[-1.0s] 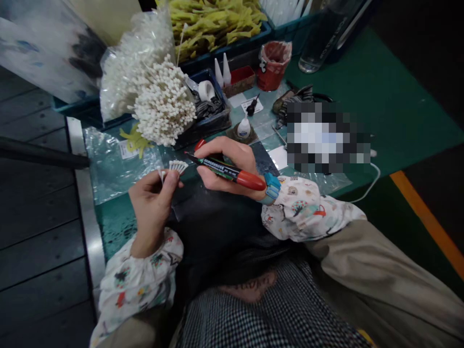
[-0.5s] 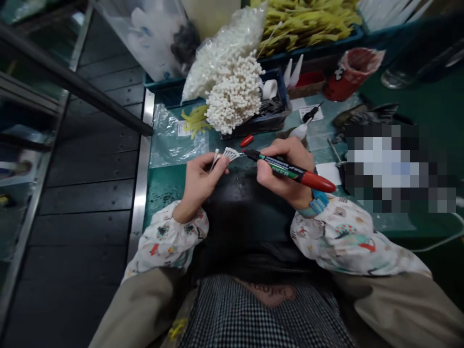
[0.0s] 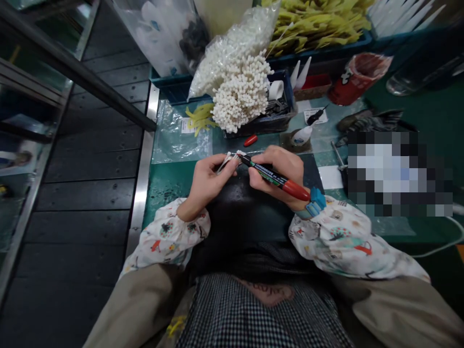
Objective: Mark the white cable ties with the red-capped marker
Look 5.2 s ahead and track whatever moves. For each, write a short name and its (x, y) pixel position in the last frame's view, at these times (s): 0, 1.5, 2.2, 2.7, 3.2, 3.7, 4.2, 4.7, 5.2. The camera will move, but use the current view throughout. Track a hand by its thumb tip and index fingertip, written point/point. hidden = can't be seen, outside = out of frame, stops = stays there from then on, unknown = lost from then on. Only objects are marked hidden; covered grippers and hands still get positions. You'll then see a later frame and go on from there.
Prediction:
black marker with red end: (274, 178) (268, 158) (269, 161) (267, 162) (269, 160) (281, 176) (284, 180) (274, 182) (300, 163)
small bunch of white cable ties: (232, 159) (239, 158) (240, 167) (264, 165) (266, 160) (244, 158) (239, 159) (235, 162) (245, 173)
left hand: (241, 159)/(235, 175) (236, 158)/(243, 163) (247, 167)/(235, 182) (250, 169)/(246, 170) (245, 162)/(235, 167) (238, 159)/(228, 165) (236, 160)/(230, 166) (238, 162)/(232, 168) (245, 169)/(244, 167)
right hand: (250, 171)/(253, 169) (250, 156)/(255, 154) (242, 163)/(255, 157) (244, 163)/(251, 160) (250, 156)/(251, 154) (252, 172)/(257, 164) (254, 170)/(261, 170) (249, 173)/(255, 173) (269, 152)/(274, 148)

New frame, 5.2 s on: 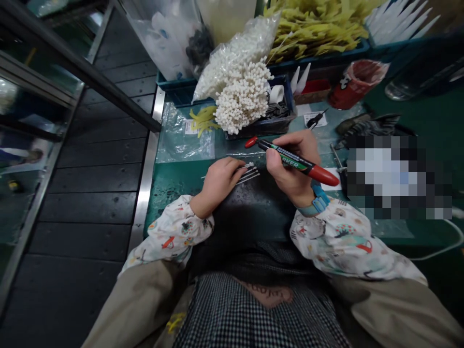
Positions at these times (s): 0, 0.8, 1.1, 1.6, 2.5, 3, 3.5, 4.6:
black marker with red end: (297, 162) (287, 168) (282, 169) (282, 167) (297, 167) (281, 161) (277, 161) (273, 164)
small bunch of white cable ties: hidden hidden hidden hidden (146, 134) (251, 150) (244, 154) (248, 161)
left hand: (245, 169)/(244, 167) (231, 120)/(218, 107) (229, 119)/(218, 115) (224, 108)/(213, 112) (161, 117)/(166, 103) (252, 154)/(249, 163) (249, 155)/(249, 164) (248, 158)/(247, 170)
right hand: (268, 152)/(272, 148) (267, 159)/(268, 155) (264, 161)/(263, 155) (263, 159)/(265, 155) (278, 153)/(281, 140) (262, 145)/(264, 137) (254, 151)/(261, 143) (251, 155)/(258, 150)

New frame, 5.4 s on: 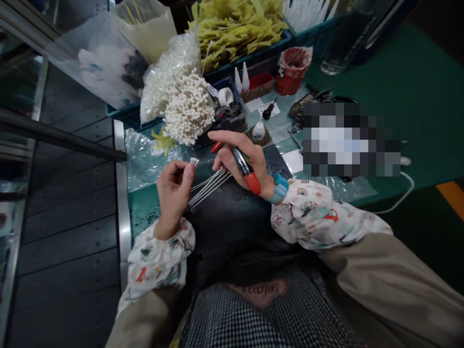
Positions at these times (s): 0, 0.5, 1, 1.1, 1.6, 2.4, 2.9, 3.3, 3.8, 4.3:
black marker with red end: (244, 166) (241, 172) (236, 177) (233, 177) (240, 175) (235, 176) (247, 159) (248, 161) stops
small bunch of white cable ties: (194, 163) (194, 163) (198, 165) (198, 164) (199, 165) (198, 165) (217, 168) hidden hidden hidden
left hand: (194, 164)/(194, 173) (195, 163)/(195, 173) (198, 165)/(200, 175) (199, 165)/(201, 175) (197, 165)/(200, 174) (197, 165)/(200, 173) (214, 173)/(215, 167) (180, 147)/(173, 141) (187, 143)/(180, 134) (168, 133)/(167, 138)
right hand: (217, 156)/(207, 139) (213, 169)/(215, 168) (209, 178)/(209, 175) (208, 178)/(208, 173) (213, 173)/(214, 172) (210, 174)/(214, 174) (221, 154)/(222, 153) (219, 157)/(219, 155) (218, 163)/(218, 160) (218, 162)/(217, 159)

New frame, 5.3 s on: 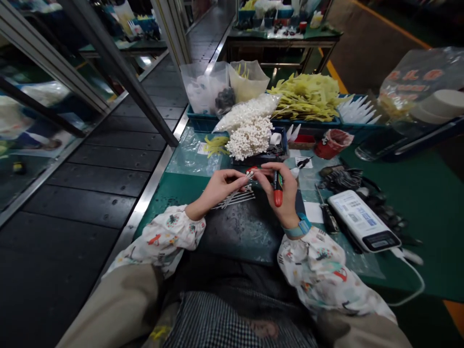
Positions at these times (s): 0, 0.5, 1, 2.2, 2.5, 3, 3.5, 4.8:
black marker with red end: (277, 188) (271, 185) (271, 184) (270, 184) (277, 193) (273, 197) (275, 188) (271, 196)
left hand: (251, 180)/(249, 184) (250, 182)/(248, 184) (247, 180)/(245, 182) (246, 180)/(243, 185) (244, 178)/(238, 183) (242, 178)/(238, 183) (242, 178)/(239, 183) (241, 179)/(229, 175)
right hand: (255, 174)/(262, 168) (251, 177)/(261, 169) (249, 178)/(258, 170) (248, 178)/(260, 172) (266, 173)/(263, 164) (252, 186)/(254, 186) (259, 176)/(260, 167) (251, 186)/(255, 186)

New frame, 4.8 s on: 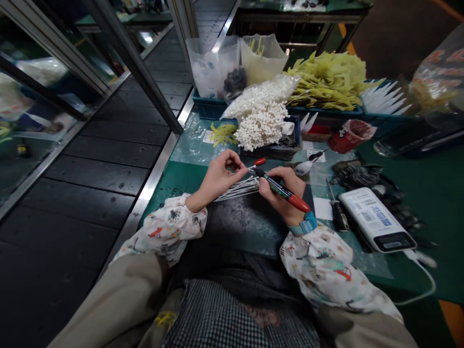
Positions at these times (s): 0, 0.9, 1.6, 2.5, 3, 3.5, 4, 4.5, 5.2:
black marker with red end: (283, 190) (311, 174) (321, 168) (346, 128) (301, 101) (298, 104) hidden hidden hidden
red marker cap: (260, 161) (261, 161) (269, 160) (309, 121) hidden hidden hidden hidden hidden
small bunch of white cable ties: (239, 189) (239, 189) (239, 189) (251, 186) (248, 185) (250, 188) (248, 192) (247, 193) (219, 140)
left hand: (250, 171)/(238, 166) (258, 168)/(255, 162) (263, 165)/(267, 158) (259, 186)/(256, 160) (244, 195)/(238, 181) (240, 192)/(239, 188) (237, 190)/(236, 188) (238, 190)/(237, 190) (223, 145)/(226, 141)
right hand: (262, 179)/(266, 179) (290, 161)/(292, 160) (298, 157)/(299, 164) (318, 120)/(317, 123) (290, 110)/(292, 113) (289, 114)/(295, 114) (289, 143)/(291, 146) (264, 174)/(264, 174) (267, 175)/(266, 175)

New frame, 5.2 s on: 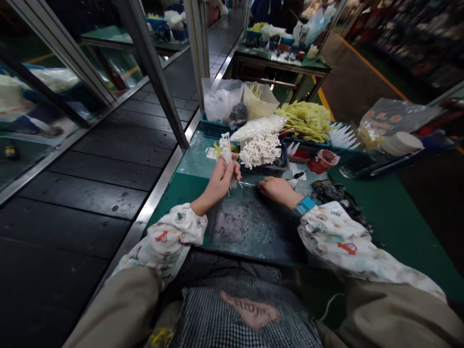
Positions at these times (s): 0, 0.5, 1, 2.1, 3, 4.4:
small bunch of white cable ties: (228, 159) (228, 168) (228, 169) (263, 187) (309, 153) (273, 145)
left hand: (233, 165)/(235, 162) (235, 169)/(234, 171) (233, 171)/(236, 175) (255, 194)/(255, 171) (268, 160)/(275, 144) (275, 149)/(287, 131)
right hand: (263, 190)/(261, 190) (259, 139)/(259, 142) (243, 93)/(246, 98) (262, 190)/(252, 177) (311, 149)/(296, 141) (269, 146)/(264, 147)

